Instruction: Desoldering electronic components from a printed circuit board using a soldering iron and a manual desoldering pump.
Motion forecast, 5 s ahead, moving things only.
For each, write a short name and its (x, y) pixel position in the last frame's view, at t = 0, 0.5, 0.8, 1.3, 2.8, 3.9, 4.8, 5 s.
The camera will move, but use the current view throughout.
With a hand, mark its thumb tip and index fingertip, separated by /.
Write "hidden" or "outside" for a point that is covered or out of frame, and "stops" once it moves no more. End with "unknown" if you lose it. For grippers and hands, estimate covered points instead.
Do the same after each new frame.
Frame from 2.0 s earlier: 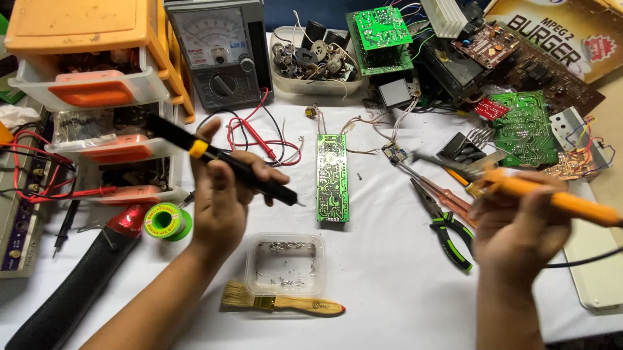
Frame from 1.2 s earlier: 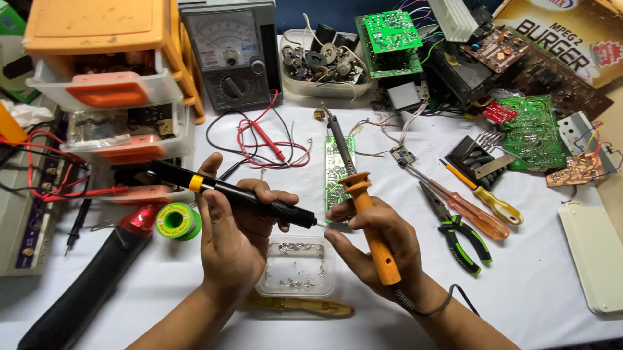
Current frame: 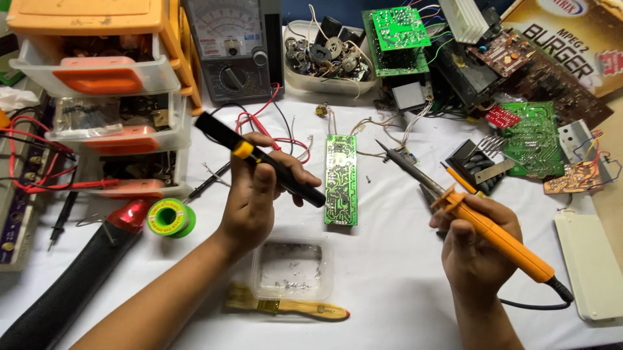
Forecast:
black and yellow desoldering pump: (263, 161) (276, 156) (279, 158) (283, 157) (279, 156) (289, 169) (263, 158) (270, 165)
orange soldering iron: (469, 215) (447, 229) (431, 231) (426, 228) (425, 213) (426, 217) (440, 218) (439, 219)
left hand: (261, 169)/(272, 150) (276, 162)/(283, 152) (281, 164)/(288, 151) (285, 161)/(293, 150) (283, 163)/(292, 150) (299, 183)/(300, 170) (204, 151)/(273, 172) (238, 149)/(273, 184)
right hand: (461, 227)/(473, 200) (449, 220)/(438, 224) (433, 223)/(425, 225) (427, 220)/(420, 222) (424, 205)/(416, 209) (426, 208)/(417, 212) (440, 211)/(434, 215) (438, 212)/(431, 214)

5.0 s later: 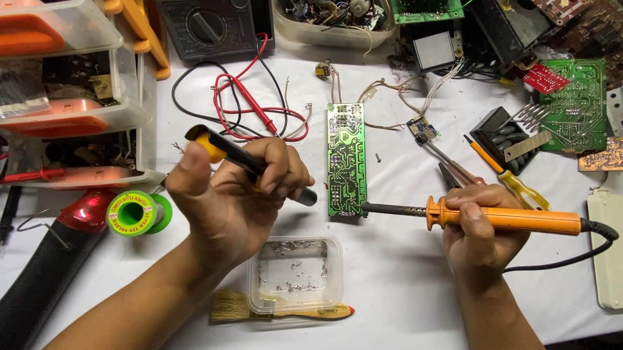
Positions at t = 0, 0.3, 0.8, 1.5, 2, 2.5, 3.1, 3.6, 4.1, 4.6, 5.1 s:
black and yellow desoldering pump: (251, 164) (249, 167) (294, 202) (283, 155) (288, 151) (284, 146) (282, 143) (281, 143) (280, 143) (276, 146) (274, 147)
orange soldering iron: (467, 215) (465, 216) (465, 222) (457, 230) (446, 228) (443, 231) (442, 230) (441, 233) (440, 236) stops
left hand: (197, 148)/(259, 187) (222, 162)/(259, 191) (313, 241)/(327, 212) (298, 175)/(302, 145) (304, 168)/(308, 146) (301, 162)/(305, 142) (298, 159)/(304, 140) (296, 159)/(303, 140) (297, 158)/(303, 139) (291, 163)/(298, 142) (289, 163)/(296, 144)
right hand: (468, 207)/(457, 208) (468, 208)/(457, 209) (469, 213)/(457, 213) (457, 221)/(449, 219) (445, 220)/(439, 218) (441, 223)/(435, 218) (443, 222)/(438, 218) (440, 224)/(436, 220) (439, 230)/(433, 224) stops

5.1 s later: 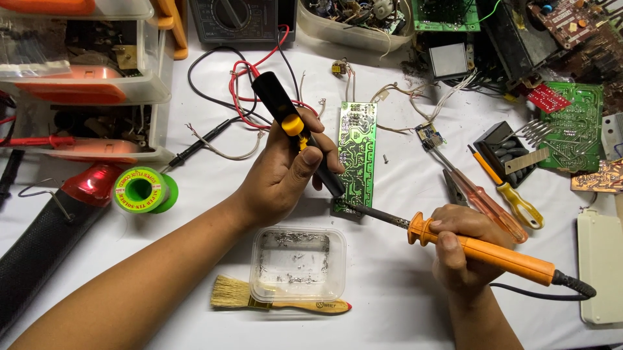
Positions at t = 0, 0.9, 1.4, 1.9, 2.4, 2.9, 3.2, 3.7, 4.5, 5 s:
black and yellow desoldering pump: (298, 134) (307, 144) (285, 117) (329, 215) (325, 149) (306, 124) (308, 128) stops
orange soldering iron: (448, 240) (446, 239) (482, 238) (480, 237) (476, 240) (452, 240) (448, 238) stops
left hand: (313, 150)/(318, 134) (324, 165)/(327, 150) (305, 130)/(302, 85) (322, 201)/(328, 262) (336, 172)/(353, 159) (315, 143)/(323, 122) (318, 149)/(327, 124) (328, 155)/(331, 127) (324, 154)/(331, 128) (322, 153)/(329, 128)
right hand: (446, 232)/(442, 226) (445, 232)/(438, 226) (487, 231)/(481, 230) (480, 229)/(472, 225) (477, 234)/(469, 230) (449, 234)/(442, 227) (449, 231)/(441, 225) (446, 230)/(441, 224) (443, 233)/(439, 225) (443, 234)/(438, 226)

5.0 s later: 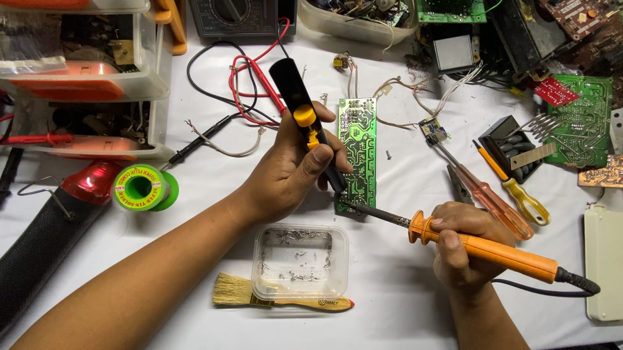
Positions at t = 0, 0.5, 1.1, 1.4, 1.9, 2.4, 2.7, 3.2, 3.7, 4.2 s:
black and yellow desoldering pump: (309, 126) (314, 136) (298, 116) (288, 99) (266, 263) (280, 183) (315, 121) stops
orange soldering iron: (448, 237) (448, 237) (467, 239) (489, 238) (481, 241) (477, 240) (465, 242) (455, 238) (448, 235) (448, 235)
left hand: (323, 150)/(331, 124) (328, 163)/(338, 138) (316, 140)/(322, 121) (308, 125)/(320, 98) (242, 272)/(281, 286) (318, 225)/(319, 187) (330, 150)/(339, 124) (332, 144)/(340, 128) stops
right hand: (447, 231)/(442, 224) (448, 230)/(441, 224) (469, 233)/(462, 227) (492, 231)/(482, 225) (481, 234)/(473, 227) (479, 233)/(471, 229) (464, 233)/(457, 229) (455, 232)/(448, 225) (447, 231)/(440, 223) (448, 230)/(440, 224)

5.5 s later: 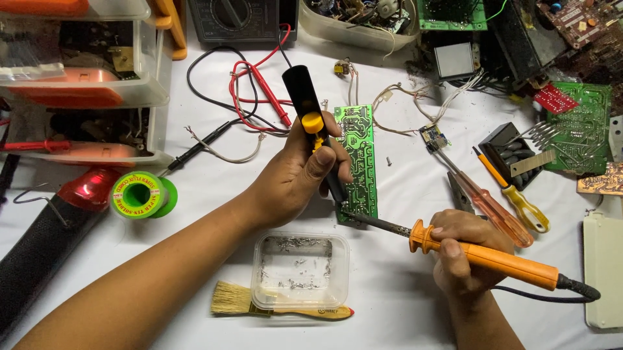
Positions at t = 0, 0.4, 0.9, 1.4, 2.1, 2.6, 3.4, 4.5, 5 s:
black and yellow desoldering pump: (315, 134) (316, 139) (314, 138) (316, 139) (318, 142) (291, 124) (265, 187) (333, 131) (330, 128)
orange soldering iron: (450, 246) (448, 245) (448, 246) (447, 246) (449, 246) (506, 247) (499, 250) (465, 245) (470, 249)
left hand: (328, 153)/(339, 138) (328, 161)/(338, 145) (325, 159)/(337, 145) (327, 160)/(339, 148) (332, 161)/(337, 153) (293, 125)/(313, 137) (289, 211)/(292, 188) (348, 147)/(348, 134) (343, 144)/(345, 130)
right hand: (448, 241)/(442, 232) (447, 240)/(438, 231) (448, 241)/(440, 232) (447, 240)/(438, 231) (448, 240)/(439, 231) (512, 240)/(503, 236) (498, 241)/(489, 236) (465, 240)/(457, 231) (471, 242)/(460, 235)

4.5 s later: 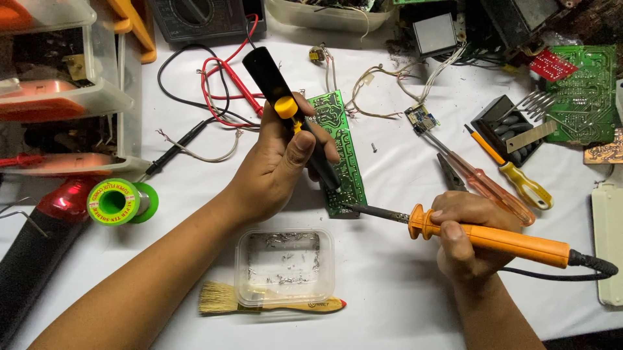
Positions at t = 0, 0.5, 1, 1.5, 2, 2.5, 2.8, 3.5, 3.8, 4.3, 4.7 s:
black and yellow desoldering pump: (292, 120) (289, 117) (288, 118) (288, 117) (285, 116) (208, 92) (115, 171) (113, 301) (148, 266) (155, 260) (156, 259)
orange soldering iron: (450, 228) (455, 232) (452, 232) (457, 230) (466, 226) (475, 215) (467, 240) (457, 284) (446, 289) stops
left hand: (307, 136)/(312, 122) (300, 133)/(309, 118) (300, 133)/(308, 119) (300, 134)/(309, 117) (295, 127)/(304, 116) (214, 96)/(229, 85) (124, 190)/(152, 163) (74, 321)/(99, 288) (108, 268)/(130, 251) (114, 261)/(137, 246) (115, 260)/(140, 245)
right hand: (449, 223)/(442, 214) (455, 225)/(446, 218) (453, 226)/(443, 219) (458, 223)/(448, 217) (467, 218)/(457, 212) (483, 208)/(467, 209) (470, 235)/(456, 228) (466, 277)/(452, 270) (461, 285)/(445, 278) (461, 287)/(441, 278) (457, 288)/(439, 279)

